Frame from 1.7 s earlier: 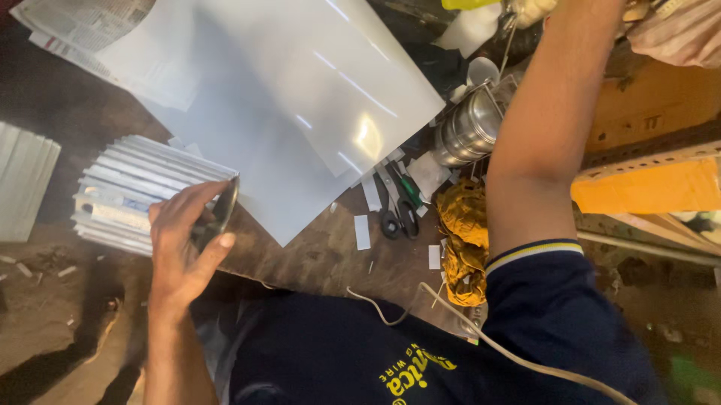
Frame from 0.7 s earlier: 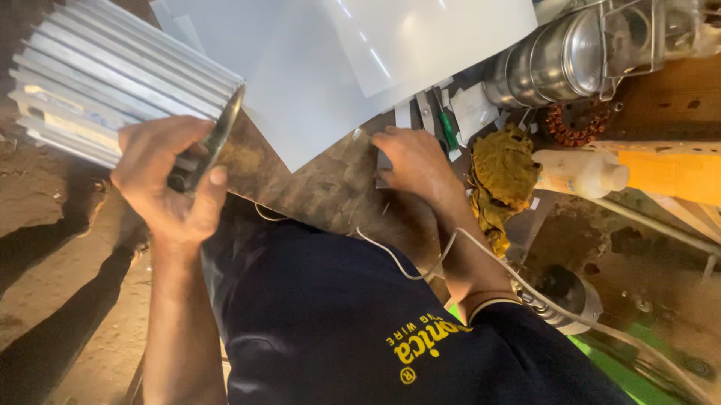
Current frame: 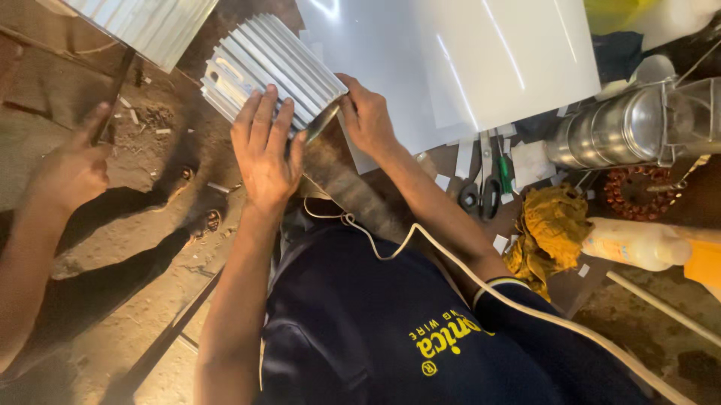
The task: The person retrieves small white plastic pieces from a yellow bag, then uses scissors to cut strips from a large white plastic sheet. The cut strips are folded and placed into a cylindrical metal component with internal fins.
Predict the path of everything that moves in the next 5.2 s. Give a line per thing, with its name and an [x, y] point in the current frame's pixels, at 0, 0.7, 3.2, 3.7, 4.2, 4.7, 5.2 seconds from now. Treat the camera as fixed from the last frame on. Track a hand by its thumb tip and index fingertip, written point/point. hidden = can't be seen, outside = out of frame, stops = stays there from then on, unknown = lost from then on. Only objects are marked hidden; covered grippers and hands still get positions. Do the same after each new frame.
finned cylindrical metal motor housing: [273, 77] [277, 100] hidden [283, 88] stops
large white plastic sheet: [445, 68] [445, 68] [420, 30] [419, 56] [438, 66] [390, 67] [410, 60]
left hand: [303, 136]/[288, 107] [265, 130]/[246, 111] [279, 80]/[280, 98] [274, 127]/[273, 134] [312, 136]/[308, 133] [316, 163]/[310, 163] [341, 154]/[341, 151]
right hand: [343, 99]/[336, 76] [320, 107]/[335, 92] unknown

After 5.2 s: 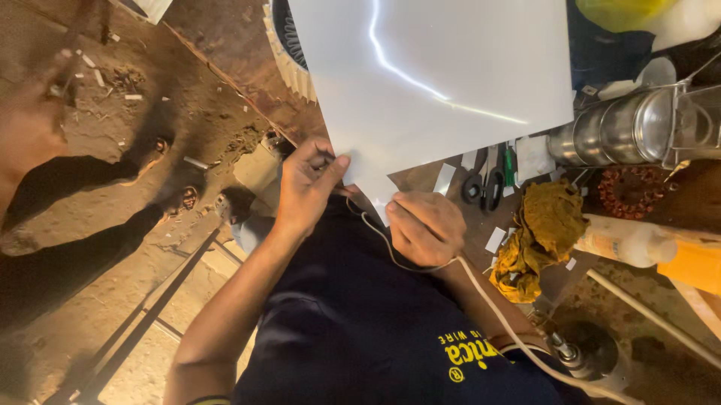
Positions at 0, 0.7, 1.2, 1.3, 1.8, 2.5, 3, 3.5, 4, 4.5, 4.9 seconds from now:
large white plastic sheet: [434, 73] [441, 89] [435, 95] [437, 101] [428, 91] [434, 63] [426, 99] [425, 99] [427, 99] [421, 101] [410, 94]
black-handled scissors: [484, 178] [484, 178] [481, 167] [487, 167] [487, 165] [477, 194] [402, 216] [393, 210] [394, 205] [392, 202] [390, 196]
small white plastic template piece: [379, 194] [351, 177] [352, 178] [356, 177] [346, 175] [351, 163] [347, 163] [349, 165] [350, 168] [347, 167] [334, 147]
left hand: [344, 157]/[344, 154] [342, 175]/[341, 162] [343, 174]/[338, 163] [344, 171]/[338, 160] [335, 171]/[329, 161] [338, 160]/[337, 150] [335, 157]/[331, 147] [339, 159]/[335, 151] [340, 161]/[336, 155] [335, 161]/[334, 153] [321, 139]/[317, 125]
right hand: [391, 202]/[390, 202] [361, 196]/[354, 188] [436, 189]/[440, 180] [456, 187]/[462, 178] [474, 181]/[496, 153] [481, 224]/[468, 227] [404, 277]/[395, 252] [394, 265]/[385, 244] stops

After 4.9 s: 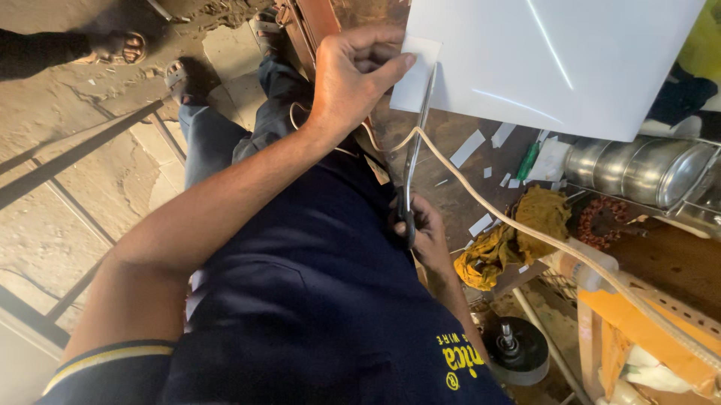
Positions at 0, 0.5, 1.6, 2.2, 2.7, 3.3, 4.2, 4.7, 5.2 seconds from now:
large white plastic sheet: [546, 62] [546, 57] [540, 49] [547, 55] [550, 59] [546, 59] [550, 67] [546, 68] [545, 72]
black-handled scissors: [413, 158] [412, 153] [414, 148] [417, 147] [423, 134] [421, 133] [421, 132] [421, 131] [420, 126]
small white plastic template piece: [416, 75] [415, 68] [414, 76] [427, 49] [429, 60] [425, 63] [426, 57] [424, 46] [425, 46]
left hand: [408, 57]/[411, 37] [405, 54]/[406, 31] [403, 64]/[405, 42] [419, 35]/[418, 7] [415, 50]/[415, 23] [415, 49]/[413, 25] [415, 41]/[416, 28] [412, 30]/[414, 18] [411, 26]/[412, 11]
right hand: [395, 225]/[392, 207] [395, 222]/[394, 203] [393, 207]/[392, 191] [396, 212]/[393, 196] [405, 200]/[399, 182] [401, 198]/[398, 183] [406, 189]/[398, 176] [400, 198]/[397, 184] [404, 194]/[397, 178]

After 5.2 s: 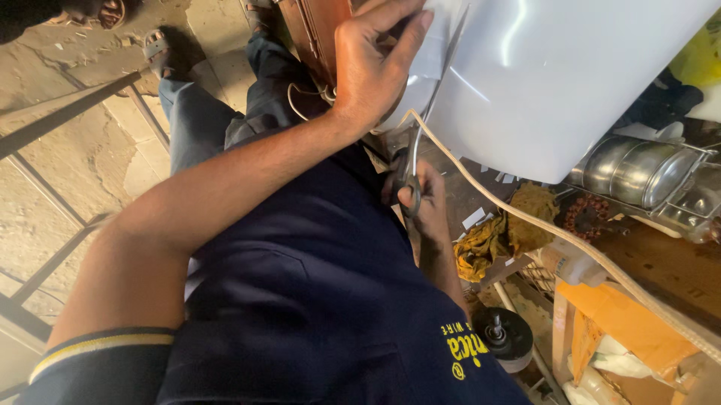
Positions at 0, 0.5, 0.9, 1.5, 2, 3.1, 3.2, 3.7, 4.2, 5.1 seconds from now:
large white plastic sheet: [558, 79] [552, 76] [545, 71] [541, 75] [539, 63] [538, 57] [541, 54] [534, 54] [533, 54] [534, 62]
black-handled scissors: [424, 124] [417, 122] [414, 128] [415, 119] [409, 117] [411, 115] [411, 113] [414, 103] stops
small white plastic template piece: [437, 40] [430, 50] [426, 13] [423, 36] [410, 16] [405, 7] [406, 9] [409, 16] [411, 14] [413, 20]
left hand: [424, 18]/[427, 2] [419, 31]/[420, 7] outside/[418, 4] [409, 15]/outside outside/[404, 7] outside outside outside outside outside
right hand: [403, 194]/[395, 175] [396, 187]/[393, 171] [389, 200]/[388, 182] [400, 181]/[393, 158] [391, 189]/[390, 173] [395, 191]/[392, 175] [395, 193]/[391, 176] [406, 177]/[395, 149] [394, 178]/[393, 161] [402, 175]/[399, 158]

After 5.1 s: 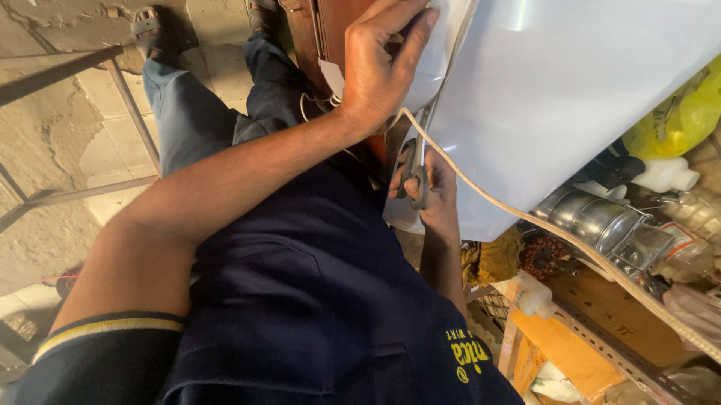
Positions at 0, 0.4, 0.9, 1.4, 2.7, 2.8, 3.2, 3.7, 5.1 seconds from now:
large white plastic sheet: [546, 96] [548, 91] [551, 96] [546, 97] [557, 89] [559, 89] [569, 88] [571, 113] [689, 87]
black-handled scissors: [428, 121] [422, 126] [426, 119] [419, 124] [436, 102] [439, 101] [437, 119] [453, 81] [521, 151]
small white plastic template piece: [444, 40] [437, 19] [439, 31] [438, 24] [446, 20] [445, 23] [441, 19] [448, 41] hidden
long white plastic strip: hidden hidden hidden hidden hidden hidden hidden [420, 94] outside
left hand: [433, 15]/outside outside/[427, 16] [428, 4]/outside outside/[427, 0] [432, 2]/outside [431, 2]/outside outside [434, 20]/outside outside
right hand: [409, 182]/[403, 167] [399, 195]/[397, 175] [412, 186]/[401, 161] [399, 186]/[397, 167] [408, 173]/[408, 154] [415, 175]/[410, 153] [436, 196]/[411, 165] [431, 148]/[419, 130] [491, 186]/[508, 183]

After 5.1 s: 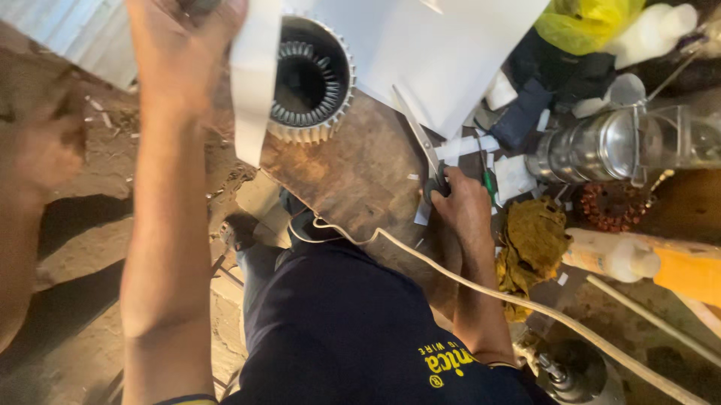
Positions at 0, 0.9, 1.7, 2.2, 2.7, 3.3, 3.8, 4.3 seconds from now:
small white plastic template piece: hidden [293, 248] [331, 171] [332, 184] stops
long white plastic strip: [255, 79] [343, 155] [516, 163] [282, 177] [223, 277] [254, 341] [254, 309] [194, 353]
left hand: [247, 19]/[242, 7] [288, 233]/[290, 220] [326, 161]/[318, 146] [259, 200]/[282, 170] [213, 287]/[244, 283] [238, 355]/[261, 330] [243, 299]/[236, 292] [252, 309]/[241, 305]
right hand: [433, 192]/[447, 177] [402, 77]/[399, 85] [620, 176]/[602, 174] [238, 320]/[239, 317] [284, 232]/[283, 208] [239, 259]/[228, 251] [246, 286]/[243, 282] [265, 287]/[263, 285]

